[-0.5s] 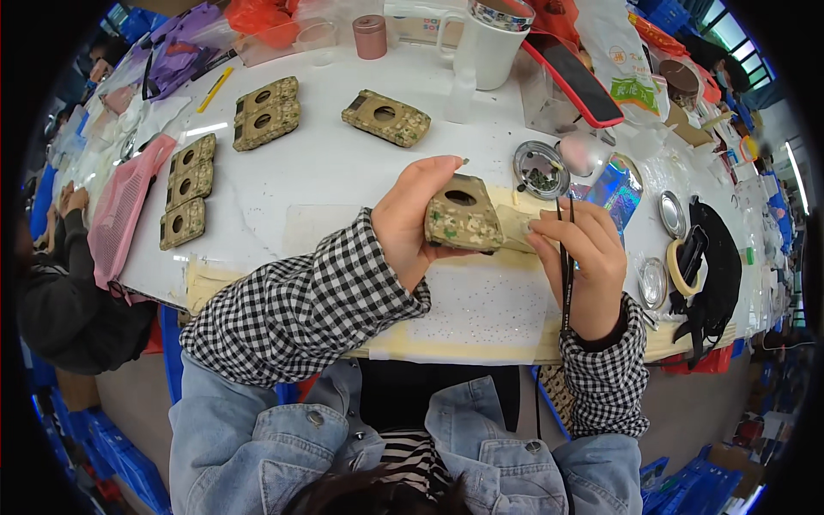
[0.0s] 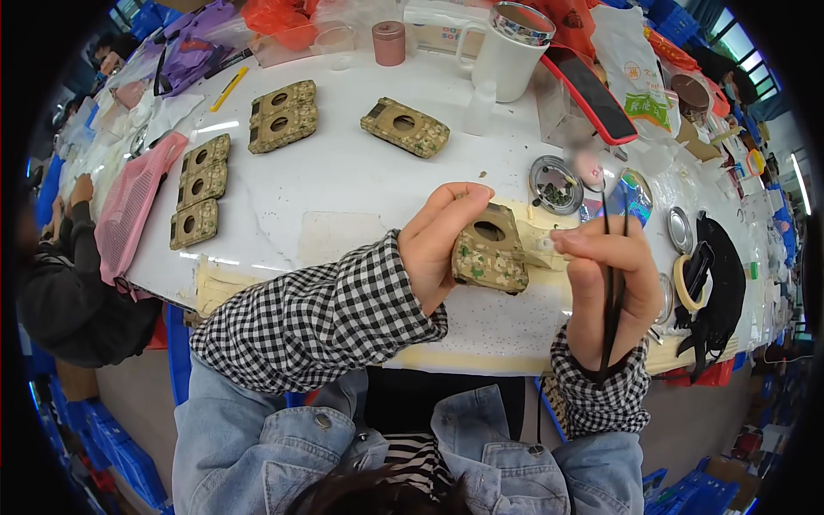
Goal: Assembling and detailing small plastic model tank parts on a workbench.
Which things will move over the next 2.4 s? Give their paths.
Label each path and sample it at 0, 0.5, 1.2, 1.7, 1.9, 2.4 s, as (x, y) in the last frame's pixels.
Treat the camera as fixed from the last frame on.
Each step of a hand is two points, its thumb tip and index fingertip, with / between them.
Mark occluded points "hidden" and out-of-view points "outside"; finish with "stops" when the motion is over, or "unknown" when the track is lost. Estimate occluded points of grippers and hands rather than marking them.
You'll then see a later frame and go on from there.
camouflage model tank hull: (489, 250) (493, 253) (493, 254) (483, 234) (480, 225) (478, 225)
black tweezers: (612, 286) (592, 276) (592, 272) (600, 277) (589, 275) (595, 324)
thin glue applicator stick: (551, 245) (530, 253) (528, 254) (563, 238) hidden hidden
left hand: (475, 189)/(492, 194) (486, 206)/(497, 195) (484, 210)/(495, 192) (465, 178)/(486, 184) (455, 170)/(481, 176) (454, 172)/(481, 176)
right hand: (561, 259)/(574, 243) (552, 246)/(557, 241) (556, 245)/(555, 239) (579, 237)/(587, 232) (563, 245)/(576, 223) (574, 320)/(569, 307)

